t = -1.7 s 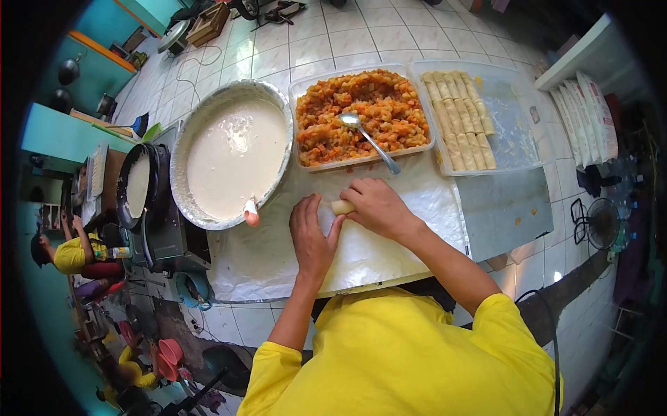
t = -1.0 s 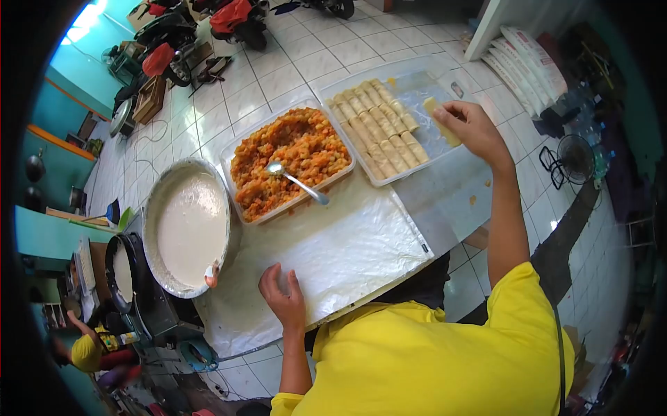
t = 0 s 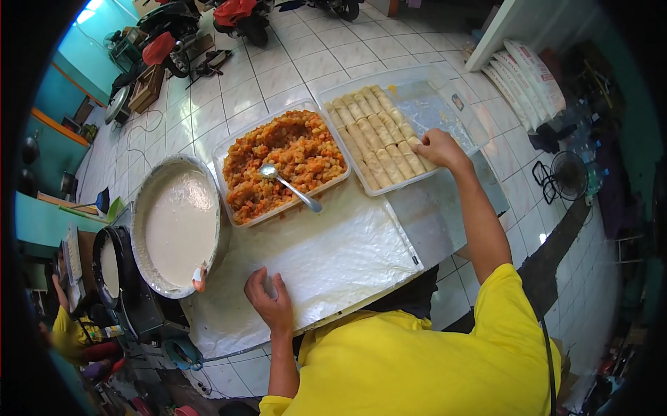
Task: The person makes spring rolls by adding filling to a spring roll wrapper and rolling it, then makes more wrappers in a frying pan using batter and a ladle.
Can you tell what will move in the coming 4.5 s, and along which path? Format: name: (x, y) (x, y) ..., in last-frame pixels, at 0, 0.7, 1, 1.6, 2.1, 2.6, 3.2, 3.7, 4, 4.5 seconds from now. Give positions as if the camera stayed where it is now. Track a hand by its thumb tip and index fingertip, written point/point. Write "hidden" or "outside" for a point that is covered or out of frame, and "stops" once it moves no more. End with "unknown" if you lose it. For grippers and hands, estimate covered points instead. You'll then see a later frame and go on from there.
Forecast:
black frying pan: (107, 266) (107, 266) (107, 266) (107, 266) (107, 266) (107, 266) (112, 265) (138, 258) (176, 251) (127, 339)
round cooked spring roll wrapper: (109, 267) (109, 267) (109, 267) (109, 267) (109, 267) (109, 267) (111, 268) (123, 275) (168, 271) (354, 268)
right hand: (413, 150)/(425, 150) (424, 168)/(426, 153) (426, 164)/(426, 150) (402, 130)/(413, 118) (399, 128)/(406, 120) (417, 115)/(422, 107) (297, 176)/(288, 137) (125, 357)/(95, 345) (165, 366)/(142, 312) (373, 259)/(380, 227)

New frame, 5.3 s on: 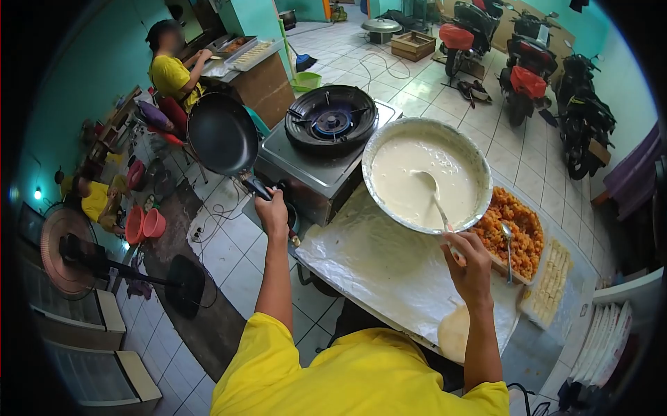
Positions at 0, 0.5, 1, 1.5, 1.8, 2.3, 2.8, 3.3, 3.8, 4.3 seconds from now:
black frying pan: (222, 135) (220, 132) (263, 107) (344, 107) (399, 154) (433, 157) (424, 153) (446, 155) (443, 179) (433, 170)
ladle with orange and white handle: (442, 213) (442, 218) (458, 212) (481, 214) (491, 170) (471, 180) (471, 206) (495, 197) (497, 197) (523, 186)
left hand: (278, 189)/(274, 194) (275, 189)/(272, 193) (298, 207)/(293, 219) (345, 203)/(338, 219) (377, 229)/(359, 251) (410, 236)/(396, 251) (406, 211)/(401, 223) (456, 190)/(451, 205) (452, 197)/(448, 208) (388, 242)/(402, 256)
right hand: (445, 247)/(447, 234) (447, 253)/(448, 238) (463, 229)/(468, 218) (501, 215)/(498, 208) (504, 182)/(504, 171) (468, 223)/(480, 202) (471, 260)/(473, 245) (491, 258)/(493, 243) (501, 236)/(504, 220) (516, 229)/(532, 209)

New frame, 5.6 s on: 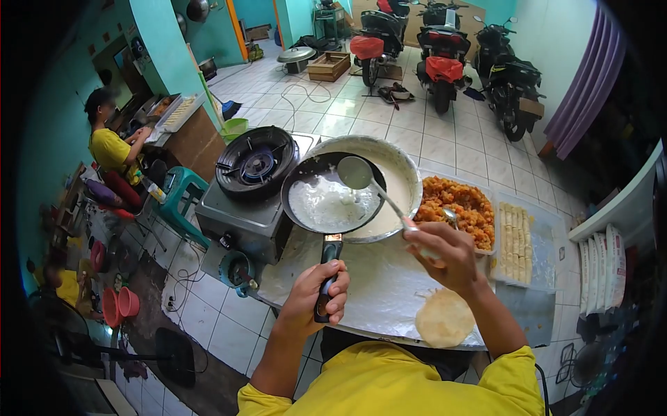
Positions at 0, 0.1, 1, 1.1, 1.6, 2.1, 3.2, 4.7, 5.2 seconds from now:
black frying pan: (333, 193) (335, 194) (343, 211) (345, 213) (346, 216) (350, 210) (357, 212) (252, 199) (343, 208)
ladle with orange and white handle: (392, 204) (406, 201) (408, 208) (406, 209) (405, 216) (408, 204) (406, 198) (393, 186) (364, 194)
left hand: (330, 260)/(344, 267) (328, 262)/(344, 269) (320, 297)/(335, 305) (323, 298)/(338, 306) (326, 296)/(340, 306) (338, 298)/(350, 303) (338, 297)/(348, 302) (248, 274)/(261, 278) (323, 289)/(334, 296)
right hand: (411, 250)/(407, 238) (428, 238)/(433, 222) (433, 241)/(434, 226) (432, 251)/(431, 239) (422, 253)/(423, 237) (429, 242)/(431, 225) (428, 228)/(429, 208) (409, 208)/(410, 196) (385, 231)/(381, 214)

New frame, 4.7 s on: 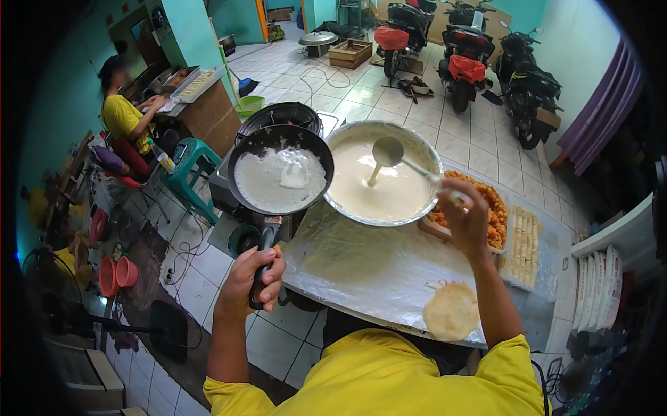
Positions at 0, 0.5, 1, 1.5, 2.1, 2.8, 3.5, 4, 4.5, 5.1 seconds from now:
black frying pan: (280, 170) (371, 188) (370, 189) (362, 183) (383, 190) (369, 194) (326, 173) (271, 136) stops
ladle with orange and white handle: (423, 173) (396, 176) (405, 181) (400, 180) (430, 181) (425, 193) (417, 157) (403, 210) (401, 220) (402, 220)
left hand: (267, 248)/(281, 253) (346, 269)/(356, 277) (348, 266)/(353, 278) (347, 263)/(349, 276) (358, 280)/(367, 286) (351, 288)/(359, 293) (308, 269)/(323, 273) (265, 173)/(277, 177) (256, 168)/(283, 173) (452, 289)/(448, 279)
right hand: (436, 196)/(439, 184) (413, 215)/(413, 198) (417, 218)/(423, 202) (411, 217)/(418, 203) (441, 219)/(449, 202) (436, 238)/(442, 222) (435, 216)/(438, 201) (411, 233)/(413, 221) (409, 237)/(416, 217) (466, 300)/(482, 284)

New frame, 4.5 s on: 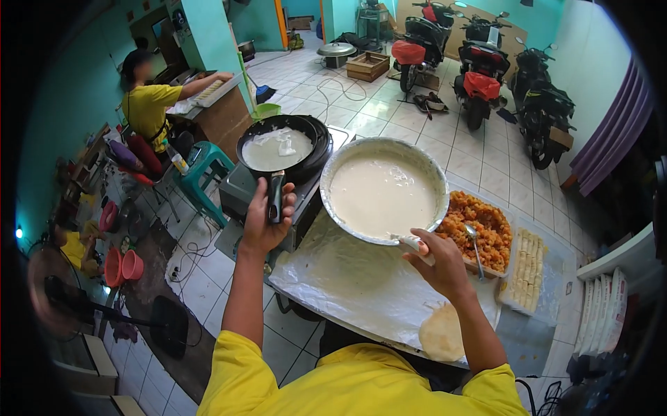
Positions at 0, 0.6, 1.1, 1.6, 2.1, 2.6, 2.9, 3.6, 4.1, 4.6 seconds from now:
round cooked spring roll wrapper: (444, 333) (448, 332) (446, 338) (433, 309) stops
metal spoon: (475, 248) (475, 248) (475, 248) (475, 248) (483, 242) (478, 238) (475, 236) (458, 235) (455, 248) (466, 309)
left hand: (263, 179)/(289, 186) (449, 310)/(447, 300) (434, 319)/(443, 307) (401, 320)/(415, 314) (421, 341)/(431, 334) (412, 328)/(421, 321) (413, 325)/(422, 318) (405, 323)/(413, 314) (406, 319)/(413, 311) (395, 309)/(399, 303)
right hand: (408, 257)/(417, 238) (464, 322)/(481, 306) (465, 334)/(471, 327) (450, 342)/(452, 333) (485, 262)/(490, 252) (487, 246)/(494, 246) (478, 247)/(485, 247) (468, 244)/(469, 240) (464, 251)/(461, 251) (476, 323)/(473, 315)

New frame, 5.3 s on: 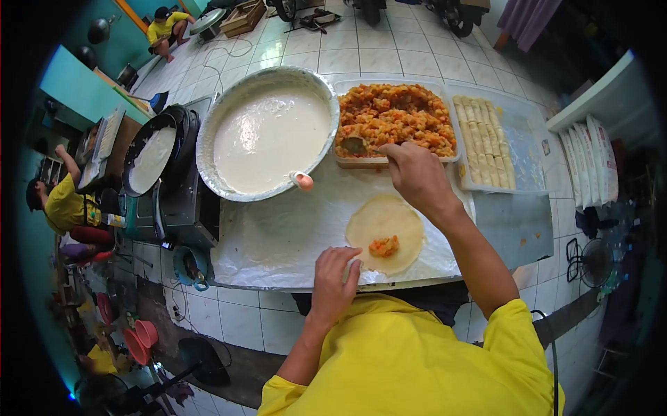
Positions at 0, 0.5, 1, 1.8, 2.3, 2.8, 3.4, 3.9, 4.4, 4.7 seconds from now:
metal spoon: (375, 151) (381, 148) (410, 238) (427, 159) stops
left hand: (357, 263)/(357, 251) (351, 256)/(351, 245) (373, 248)/(381, 236) (369, 259)/(370, 226) (376, 252)/(377, 229) (386, 248)/(384, 236) (387, 250)/(384, 237) (383, 253)/(380, 237) (367, 255)/(365, 229) (368, 253)/(370, 230)
right hand: (392, 156)/(386, 147) (399, 147)/(390, 148) (434, 254)/(427, 241) (431, 187)/(428, 176) (388, 253)/(391, 234) (397, 245)/(400, 237) (399, 252)/(397, 233) (397, 253)/(394, 232) (401, 246)/(402, 227) (399, 251)/(398, 229)

